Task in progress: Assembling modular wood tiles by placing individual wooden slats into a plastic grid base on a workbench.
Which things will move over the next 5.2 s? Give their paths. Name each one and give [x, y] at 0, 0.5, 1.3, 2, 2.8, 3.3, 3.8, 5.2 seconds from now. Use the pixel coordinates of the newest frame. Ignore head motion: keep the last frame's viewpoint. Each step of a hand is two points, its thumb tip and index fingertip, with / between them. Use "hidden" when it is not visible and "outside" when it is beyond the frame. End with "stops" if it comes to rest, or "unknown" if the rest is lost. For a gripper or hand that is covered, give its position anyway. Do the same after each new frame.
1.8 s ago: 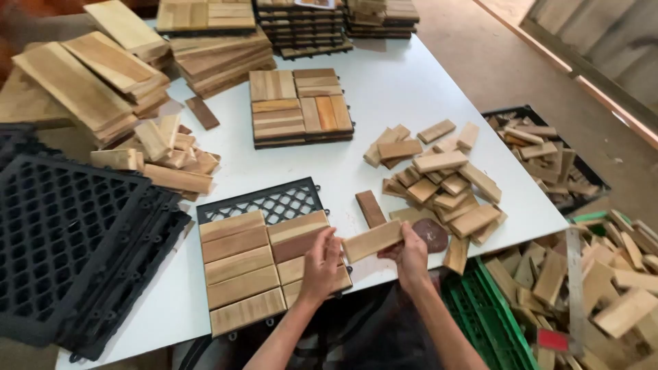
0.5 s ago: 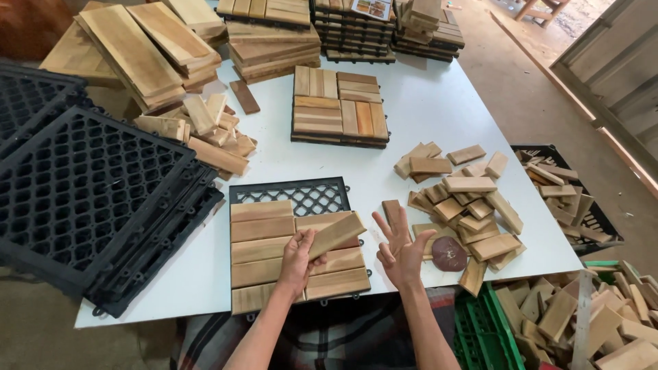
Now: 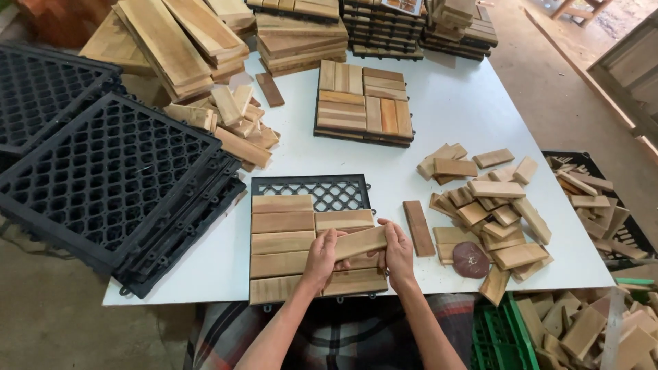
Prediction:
light wooden slat: [359, 243] [354, 259] [366, 214] [335, 201] [335, 201] [342, 206] stops
brown wooden slat: [418, 228] [418, 228] [418, 228] [418, 228] [418, 228] [418, 228] [417, 220] [343, 217]
left hand: [332, 229]/[346, 233] [345, 237]/[362, 245] [321, 207]/[321, 213] [311, 197]/[314, 191] [312, 197]/[320, 193] [312, 201]/[311, 192] [312, 205]/[314, 196] [345, 235]/[325, 197]
right hand: [390, 224]/[379, 221] [361, 235]/[355, 225] [392, 195]/[387, 208] [356, 193]/[352, 192] [343, 196]/[345, 193] [331, 214]/[335, 193] [405, 227]/[425, 215] [362, 207]/[362, 203]

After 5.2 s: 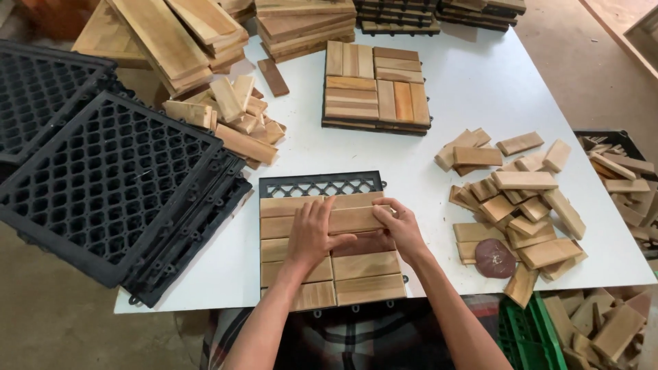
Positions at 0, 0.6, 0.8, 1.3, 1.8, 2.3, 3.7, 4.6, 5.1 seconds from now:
brown wooden slat: [355, 219] [354, 185] [352, 185] [346, 186] [354, 184] stops
tan wooden slat: [478, 156] [478, 156] [478, 156] [478, 156] [478, 156] [465, 157] [320, 244] [294, 260] [263, 202]
left hand: [358, 240]/[334, 198] [335, 189]/[333, 177] [320, 191]/[328, 182] [318, 193]/[328, 188] [349, 201]/[347, 189] [350, 199]/[350, 186] [326, 232]/[326, 230] [290, 229]/[299, 248] [267, 201]/[257, 188]
right hand: [375, 209]/[375, 203] [371, 189]/[381, 177] [376, 188]/[380, 182] [360, 190]/[365, 175] [391, 177]/[394, 165] [448, 168]/[448, 153] [361, 238]/[353, 219] [370, 236]/[373, 208] [311, 188]/[329, 178]

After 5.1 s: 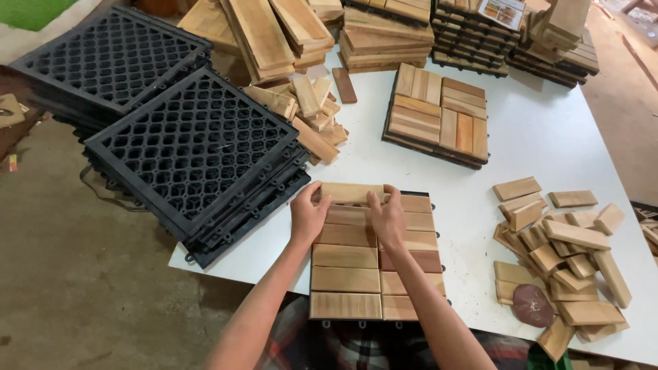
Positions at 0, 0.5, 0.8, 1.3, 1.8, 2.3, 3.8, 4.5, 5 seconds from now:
black plastic grid tile base with slats: [377, 252] [377, 252] [377, 252] [377, 250] [387, 225] [385, 228] [384, 242] stops
tan wooden slat: [352, 193] [342, 195] [342, 197] [369, 186] stops
dark reddish wooden slat: [413, 261] [413, 261] [413, 261] [413, 261] [413, 261] [413, 261] [418, 262] [461, 282] [423, 262]
light wooden slat: [415, 284] [415, 284] [415, 284] [415, 284] [415, 284] [415, 284] [415, 284] [427, 280] [405, 259]
left hand: [330, 196]/[321, 182] [315, 201]/[317, 193] [317, 205]/[317, 198] [333, 277]/[319, 248] [339, 243]/[330, 218] [337, 244]/[328, 221] [394, 285]/[383, 260] [409, 280]/[412, 273] [411, 251]/[392, 249]
right hand: [369, 193]/[385, 188] [362, 203]/[371, 191] [345, 213]/[355, 195] [383, 307]/[395, 274] [387, 277]/[394, 252] [418, 254]/[443, 243] [439, 272]/[443, 257] [472, 306]/[477, 304] [427, 286]/[429, 267]

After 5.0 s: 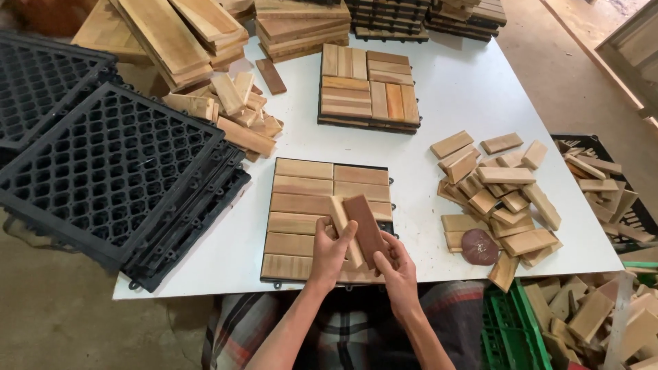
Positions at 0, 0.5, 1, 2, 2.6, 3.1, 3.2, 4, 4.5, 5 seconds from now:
dark reddish wooden slat: [366, 230] [329, 232] [349, 240] [369, 240] [362, 250] [366, 257] [368, 260] [366, 256] [369, 248] [369, 248]
light wooden slat: [345, 231] [306, 229] [330, 231] [351, 233] [348, 250] stops
light wooden slat: [361, 273] [365, 258] [387, 243] [391, 247] stops
left hand: [354, 222]/[339, 226] [323, 225]/[314, 220] [341, 227]/[326, 224] [357, 233]/[345, 227] [337, 234]/[333, 227] [333, 238]/[332, 230] [333, 238]/[333, 230] [333, 239]/[333, 231] [338, 236]/[326, 258] [336, 235]/[328, 254]
right hand: [377, 252]/[377, 234] [364, 271]/[372, 251] [379, 258]/[397, 240] [351, 273]/[361, 254] [348, 234]/[359, 212] [354, 227]/[357, 214] [353, 229]/[357, 215] [357, 237]/[358, 226] [337, 287]/[342, 260] [367, 285]/[350, 279]

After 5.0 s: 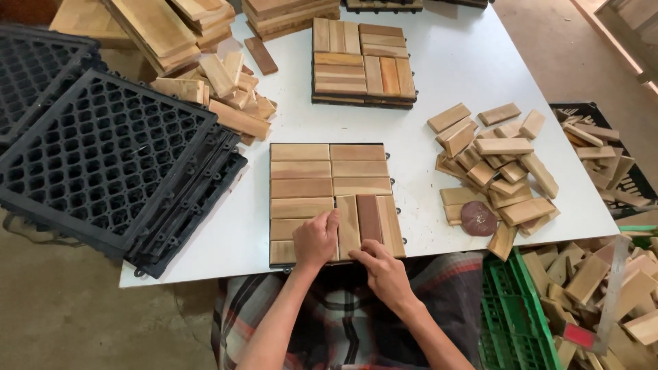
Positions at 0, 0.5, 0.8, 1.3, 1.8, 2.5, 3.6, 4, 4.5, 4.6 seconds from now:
black plastic grid tile base with slats: [333, 200] [333, 200] [333, 200] [334, 202] [333, 199] [335, 200] [329, 202] [339, 199] [361, 209] [363, 212]
light wooden slat: [347, 226] [332, 177] stops
left hand: [336, 212]/[329, 232] [354, 226]/[350, 209] [356, 229]/[348, 206] [372, 265]/[362, 210] [353, 263]/[367, 211] [336, 223]/[332, 205] [299, 164]/[284, 142] [275, 197]/[260, 190] [325, 250]/[323, 249] [325, 224]/[319, 222]
right hand: [369, 259]/[352, 255] [356, 216]/[360, 196] [364, 216]/[366, 203] [383, 237]/[398, 216] [394, 230]/[398, 215] [350, 217]/[360, 196] [322, 261]/[331, 218] [358, 208]/[355, 181] [377, 256]/[395, 229] [381, 259]/[402, 231]

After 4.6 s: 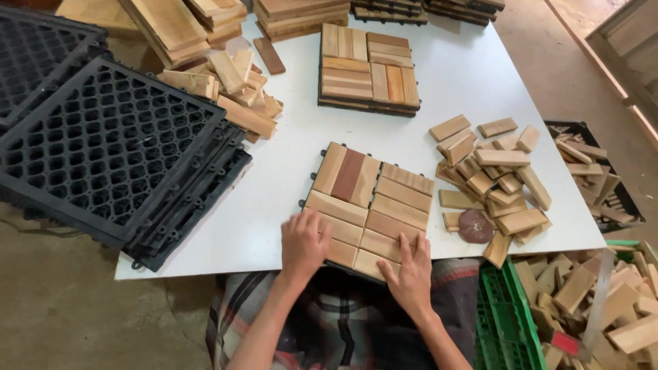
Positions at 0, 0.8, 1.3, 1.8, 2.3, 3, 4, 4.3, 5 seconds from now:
black plastic grid tile base with slats: [367, 214] [343, 197] [337, 201] stops
tan wooden slat: [378, 267] [378, 267] [377, 233] [379, 231] [367, 210] [306, 216] [310, 215] stops
light wooden slat: [383, 246] [383, 246] [383, 246] [378, 212] [373, 194] [323, 202] stops
pinkish brown wooden slat: [393, 228] [393, 228] [393, 228] [393, 228] [377, 216] [357, 202] [361, 200] [360, 196] [382, 213]
left hand: [328, 225]/[322, 223] [337, 251]/[307, 222] [376, 257]/[354, 212] [375, 251]/[353, 209] [358, 224]/[344, 200] [305, 198]/[305, 196] [305, 200]/[306, 194] [304, 201]/[306, 195] [310, 201]/[309, 202]
right hand: [381, 262]/[402, 236] [380, 223]/[407, 204] [396, 225]/[408, 205] [386, 225]/[403, 198] [391, 209]/[403, 191] [362, 213]/[371, 201] [370, 211]/[377, 191] [377, 200]/[378, 193] [379, 231]/[396, 211]

